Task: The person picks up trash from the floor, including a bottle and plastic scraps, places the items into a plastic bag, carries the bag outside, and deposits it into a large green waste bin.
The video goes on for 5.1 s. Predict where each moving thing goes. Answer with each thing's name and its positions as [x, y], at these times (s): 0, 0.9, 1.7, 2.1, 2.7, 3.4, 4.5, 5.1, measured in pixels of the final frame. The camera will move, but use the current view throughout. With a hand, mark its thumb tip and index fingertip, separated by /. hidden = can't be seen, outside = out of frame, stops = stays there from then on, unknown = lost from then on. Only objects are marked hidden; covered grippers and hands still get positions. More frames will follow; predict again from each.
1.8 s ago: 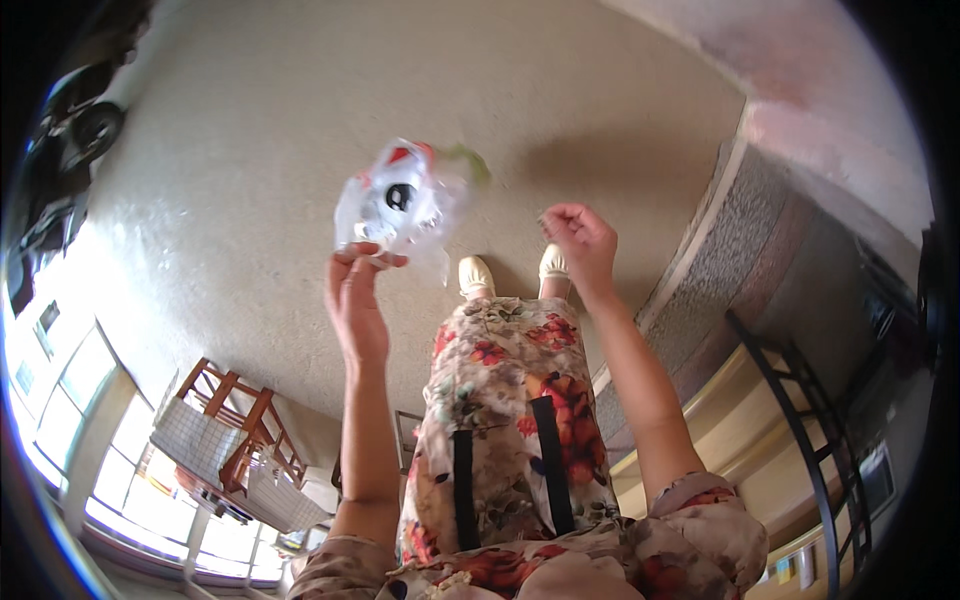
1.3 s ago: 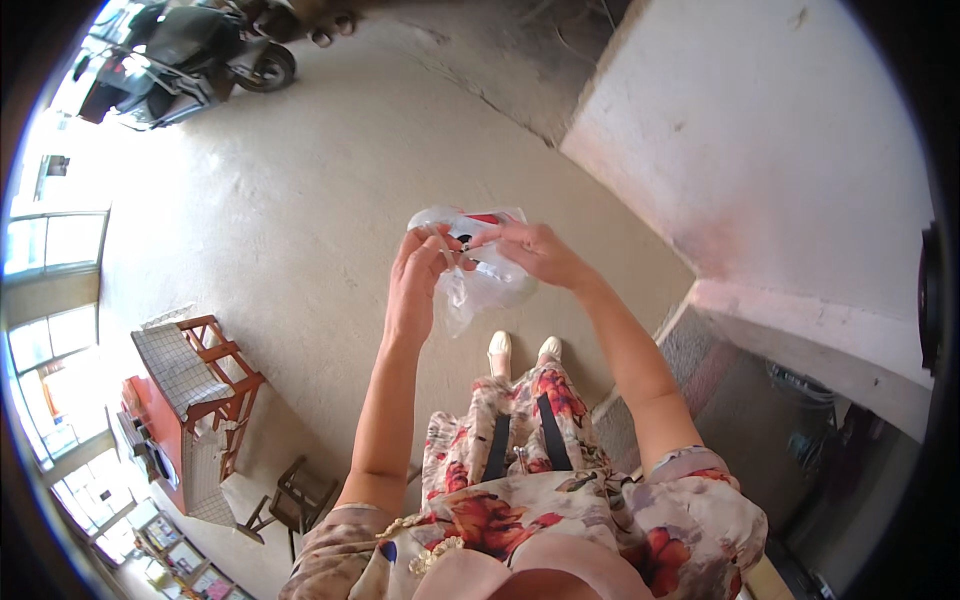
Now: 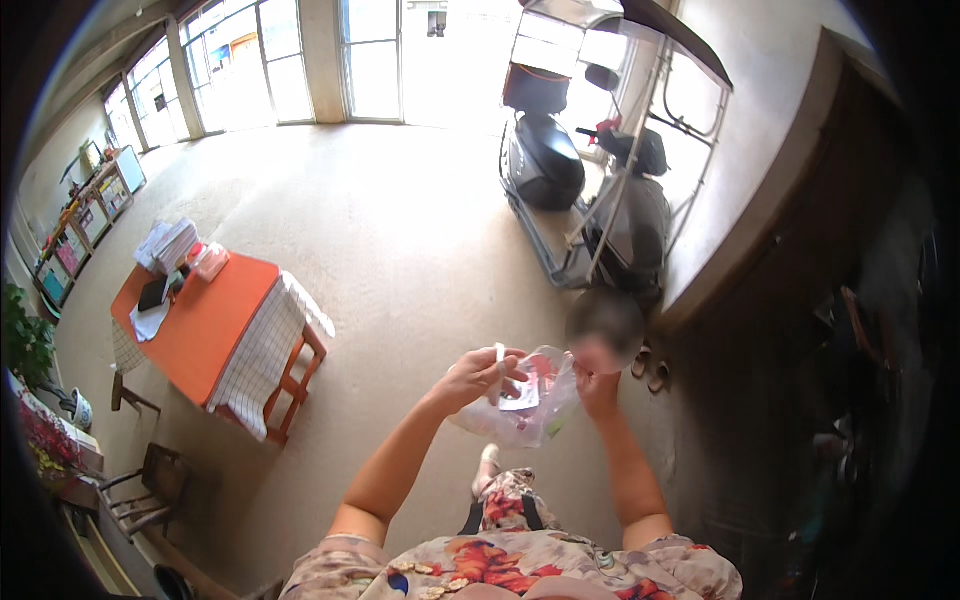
white plastic bag of trash with red print: [521, 399] [402, 139] [414, 108] [425, 86] [447, 57] [472, 60] [558, 70] [597, 77]
left hand: [510, 355]/[523, 356] [391, 127]/[395, 133] [415, 103]/[418, 102] [433, 79]/[435, 79] [440, 52]/[440, 53] [478, 54]/[482, 54] [563, 66]/[562, 67] [605, 76]/[606, 77]
right hand: [576, 360]/[580, 357] [433, 120]/[424, 122] [413, 99]/[412, 100] [433, 76]/[432, 77] [452, 49]/[452, 51] [484, 54]/[481, 55] [568, 70]/[568, 71] [605, 77]/[606, 78]

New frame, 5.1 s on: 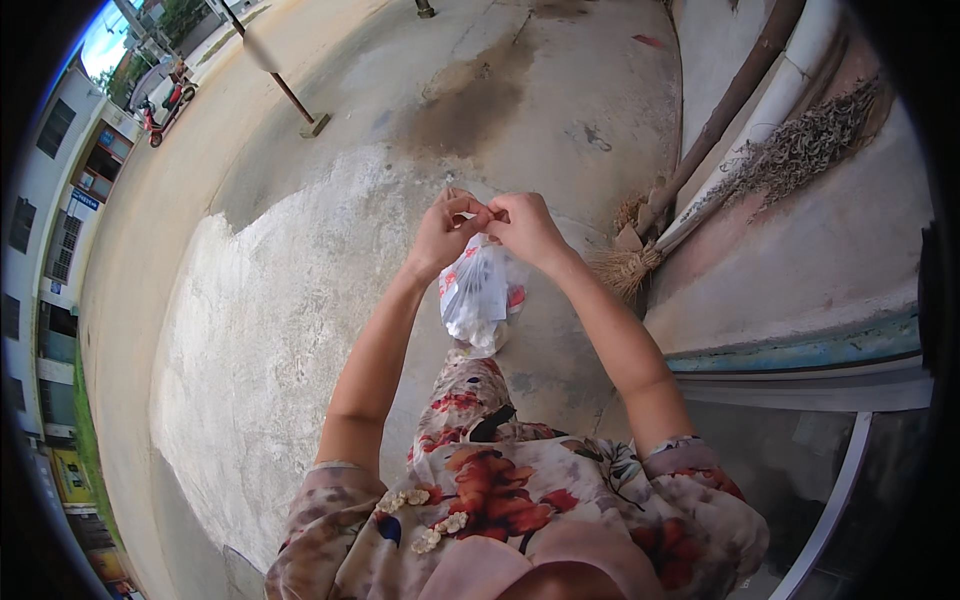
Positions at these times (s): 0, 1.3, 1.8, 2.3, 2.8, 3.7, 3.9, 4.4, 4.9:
white plastic bag of trash with red print: [477, 292] outside outside outside outside outside outside outside outside
left hand: [487, 222]/[489, 219] outside outside outside outside outside outside outside outside
right hand: [488, 226]/[489, 222] [614, 66]/[621, 72] outside outside outside outside outside outside outside

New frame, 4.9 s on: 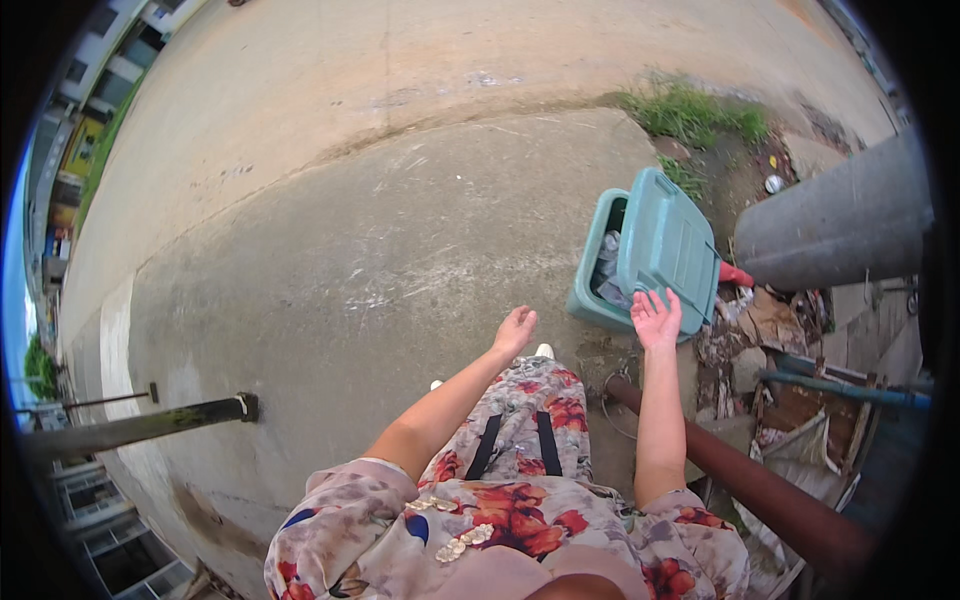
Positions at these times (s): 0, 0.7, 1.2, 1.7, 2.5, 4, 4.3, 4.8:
left hand: [527, 313]/[520, 309] [259, 591]/[262, 590] outside [152, 535]/[155, 535] [116, 533]/[116, 528] [137, 561]/[139, 563] [127, 562]/[127, 564] [152, 590]/[154, 592]
right hand: [664, 288]/[647, 290] [248, 330]/[268, 326] [186, 507]/[193, 510] [123, 450]/[130, 454] [97, 506]/[103, 514] [125, 551]/[127, 552] [121, 545]/[122, 545] [143, 583]/[145, 584]

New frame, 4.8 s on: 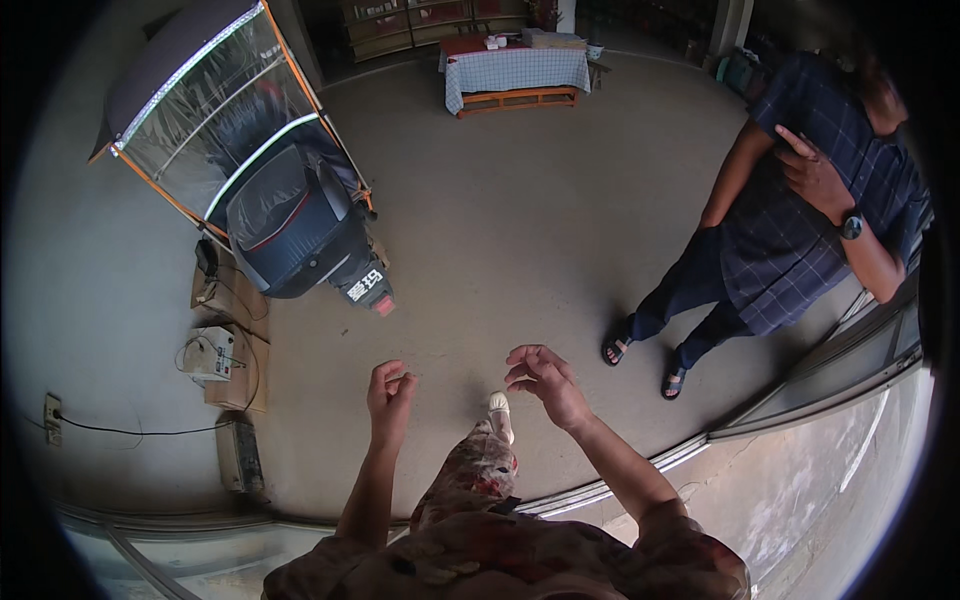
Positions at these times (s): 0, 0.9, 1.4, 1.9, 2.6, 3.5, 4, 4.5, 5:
small wooden chair: hidden hidden hidden hidden [178, 214] [178, 214] [178, 214] [159, 234] [165, 244]
left hand: [414, 371]/[407, 359] [379, 111]/[377, 115] [362, 53]/[360, 55] [295, 72]/[293, 74] [233, 123]/[234, 124] [182, 189]/[186, 187] [186, 196]/[187, 193] [152, 235]/[155, 237] [165, 230]/[170, 234]
right hand: [539, 361]/[522, 360] [429, 79]/[424, 87] [420, 58]/[416, 64] [316, 69]/[314, 74] [261, 96]/[260, 101] [177, 162]/[179, 166] [164, 194]/[170, 197] [131, 230]/[136, 237] [146, 237]/[151, 241]

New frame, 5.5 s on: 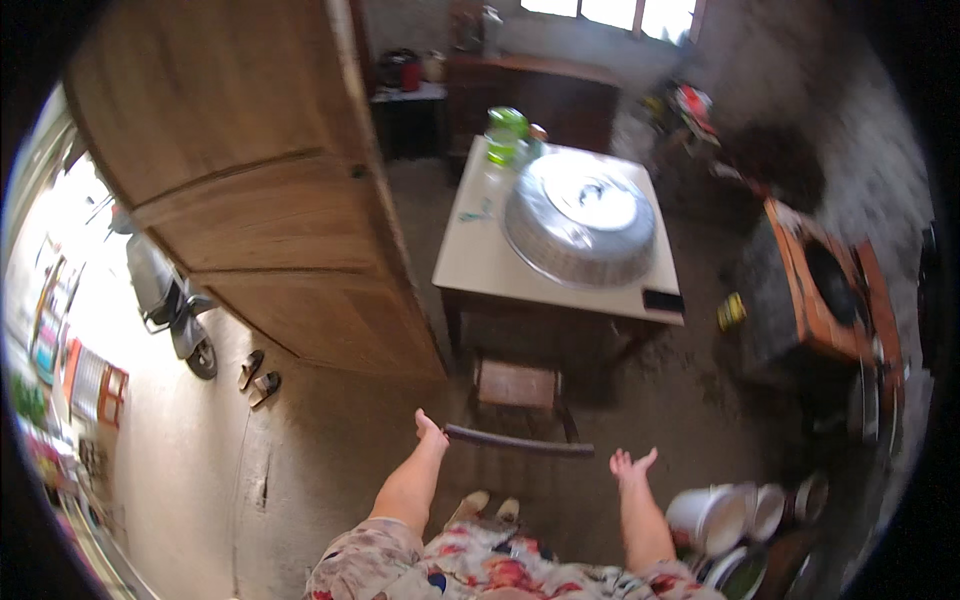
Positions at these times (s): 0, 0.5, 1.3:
small wooden chair: [518, 405] [501, 421] hidden
left hand: [409, 412]/[422, 421] [417, 426]/[414, 444] [801, 310]/[804, 317]
right hand: [649, 451]/[623, 462] [693, 478]/[675, 475] [842, 364]/[825, 367]

